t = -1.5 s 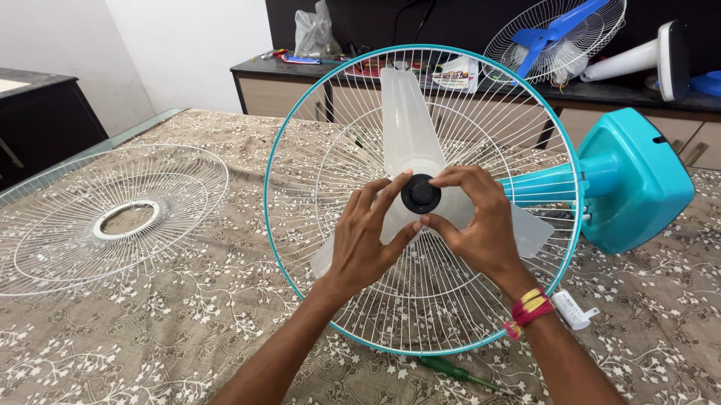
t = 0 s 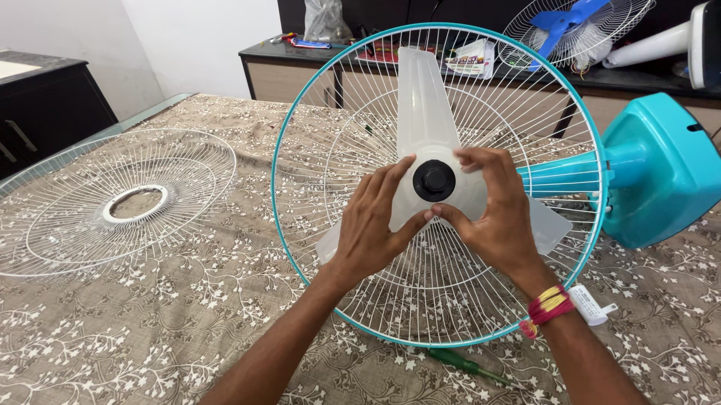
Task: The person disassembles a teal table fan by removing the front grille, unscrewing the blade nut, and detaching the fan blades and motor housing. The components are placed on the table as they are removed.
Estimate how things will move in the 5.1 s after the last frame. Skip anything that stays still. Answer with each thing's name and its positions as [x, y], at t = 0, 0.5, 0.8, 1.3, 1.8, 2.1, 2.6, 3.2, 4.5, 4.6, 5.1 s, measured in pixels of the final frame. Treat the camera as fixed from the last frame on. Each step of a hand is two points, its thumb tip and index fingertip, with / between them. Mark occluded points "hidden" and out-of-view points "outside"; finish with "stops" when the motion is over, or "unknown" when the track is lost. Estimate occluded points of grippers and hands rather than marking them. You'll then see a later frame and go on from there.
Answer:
left hand: [435, 217]/[410, 157] [435, 217]/[410, 155] [435, 217]/[410, 156] [434, 215]/[414, 157] [435, 216]/[412, 154] [432, 215]/[422, 168] [424, 215]/[420, 163] [422, 213]/[413, 158] [413, 215]/[415, 160] [411, 214]/[422, 168] [413, 219]/[401, 156]
right hand: [431, 213]/[457, 160] [431, 216]/[437, 166] [427, 213]/[444, 165] [429, 214]/[444, 164] [431, 214]/[452, 156] [427, 213]/[455, 159] [431, 214]/[443, 165] [428, 214]/[446, 157] [431, 216]/[449, 151] [431, 217]/[439, 164] [426, 215]/[447, 166]

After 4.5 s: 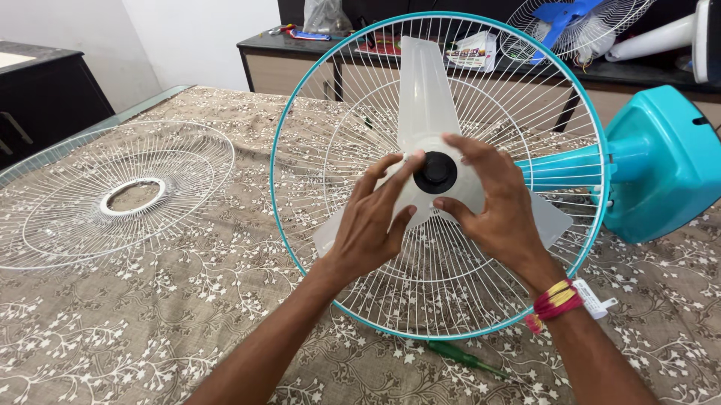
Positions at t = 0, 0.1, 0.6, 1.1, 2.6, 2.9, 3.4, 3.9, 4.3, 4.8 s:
black blade nut: [435, 172] [436, 173] [428, 180] [400, 366] [426, 184] [350, 126] [158, 192] [163, 200] stops
left hand: [413, 207]/[414, 151] [410, 207]/[422, 160] [412, 212]/[401, 148] [390, 219]/[443, 184] [411, 184]/[420, 172] [332, 139]/[324, 114] [141, 202]/[134, 192] [144, 194]/[139, 188] [313, 130]/[293, 123] [448, 170]/[413, 168]
right hand: [431, 209]/[449, 143] [431, 209]/[439, 156] [425, 207]/[447, 158] [435, 206]/[430, 162] [434, 200]/[434, 190] [443, 191]/[451, 171] [459, 190]/[464, 171] [457, 190]/[463, 166] [437, 206]/[461, 147] [449, 179]/[464, 148]

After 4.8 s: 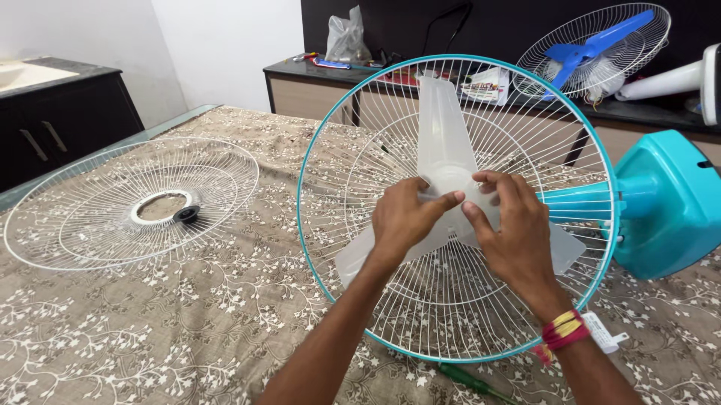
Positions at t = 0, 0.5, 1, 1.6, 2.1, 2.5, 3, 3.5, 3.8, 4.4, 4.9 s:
translucent white fan blade: [454, 197] [451, 199] [450, 198] [457, 179] [401, 156] [278, 150] [141, 126] [133, 168] [140, 199] [132, 218] [165, 207]
left hand: [462, 198]/[427, 195] [460, 201]/[432, 207] [458, 199]/[433, 202] [468, 184]/[432, 184] [408, 163]/[380, 147] [288, 152]/[253, 146] [144, 119]/[113, 119] [117, 165]/[129, 167] [123, 197]/[137, 210] [103, 239]/[124, 229] [139, 228]/[155, 215]
right hand: [462, 207]/[477, 179] [459, 212]/[473, 179] [457, 212]/[474, 177] [465, 204]/[487, 155] [464, 197]/[483, 145] [457, 211]/[465, 172] [452, 237]/[462, 196] stops

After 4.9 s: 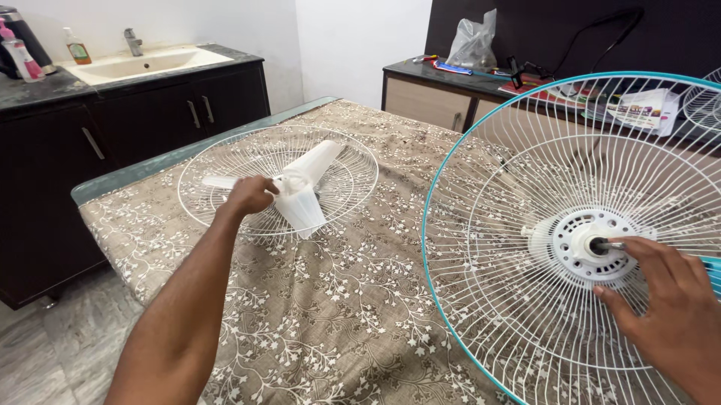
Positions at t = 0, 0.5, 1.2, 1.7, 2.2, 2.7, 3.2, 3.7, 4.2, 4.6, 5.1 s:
translucent white fan blade: [290, 188] [287, 183] [269, 185] [275, 191] stops
left hand: [265, 202]/[278, 193] [329, 215]/[321, 197] [285, 198]/[295, 199] [315, 192]/[323, 185] [472, 192]/[478, 189] [597, 276]/[591, 226] [590, 282]/[589, 228] [620, 281]/[580, 233] [586, 254]/[565, 233] [611, 258]/[562, 235] [602, 253]/[561, 230]
right hand: [598, 291]/[627, 245] [598, 290]/[627, 244] [595, 291]/[621, 243] [598, 290]/[620, 241] [595, 277]/[632, 237] [623, 268]/[637, 254] [625, 264]/[640, 258] [632, 250]/[647, 250] [587, 271]/[630, 248] [594, 268]/[625, 245] [609, 262]/[607, 227]

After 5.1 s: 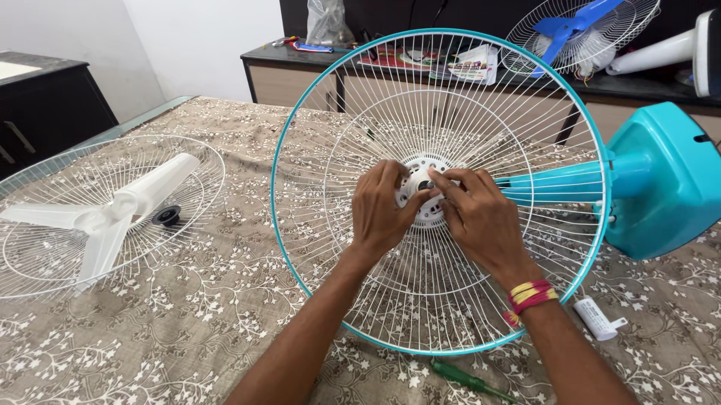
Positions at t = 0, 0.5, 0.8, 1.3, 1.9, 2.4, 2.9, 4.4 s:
left hand: [437, 194]/[406, 182] [432, 192]/[418, 175] [434, 196]/[412, 184] [430, 197]/[402, 205] [428, 194]/[409, 182] [427, 193]/[406, 192] [426, 191]/[405, 188] [429, 186]/[412, 175]
right hand: [440, 201]/[431, 171] [443, 200]/[437, 178] [444, 189]/[442, 177] [437, 204]/[430, 172] [439, 196]/[440, 172] [441, 201]/[429, 173] [443, 198]/[440, 173] [420, 214]/[441, 175]

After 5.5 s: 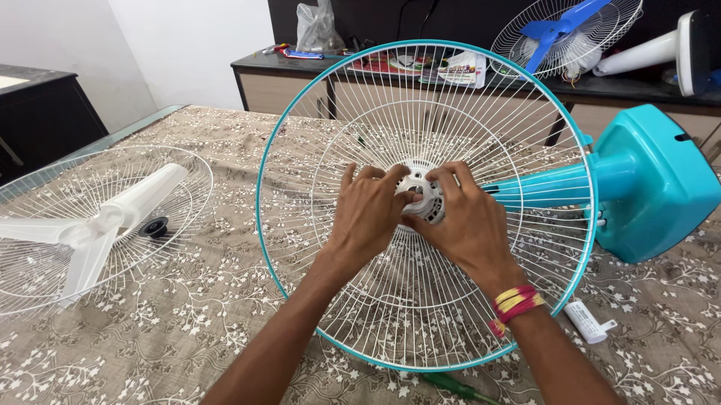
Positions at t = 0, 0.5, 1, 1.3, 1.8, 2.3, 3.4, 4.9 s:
left hand: [412, 195]/[409, 177] [413, 191]/[398, 200] [416, 191]/[399, 187] [415, 192]/[392, 193] [413, 191]/[403, 174] [412, 197]/[391, 197] [416, 193]/[410, 171] [415, 198]/[412, 178]
right hand: [399, 222]/[433, 183] [423, 206]/[431, 181] [429, 190]/[433, 181] [441, 206]/[434, 184] [434, 216]/[422, 166] [427, 217]/[431, 167] [414, 214]/[429, 180] [420, 209]/[432, 179]

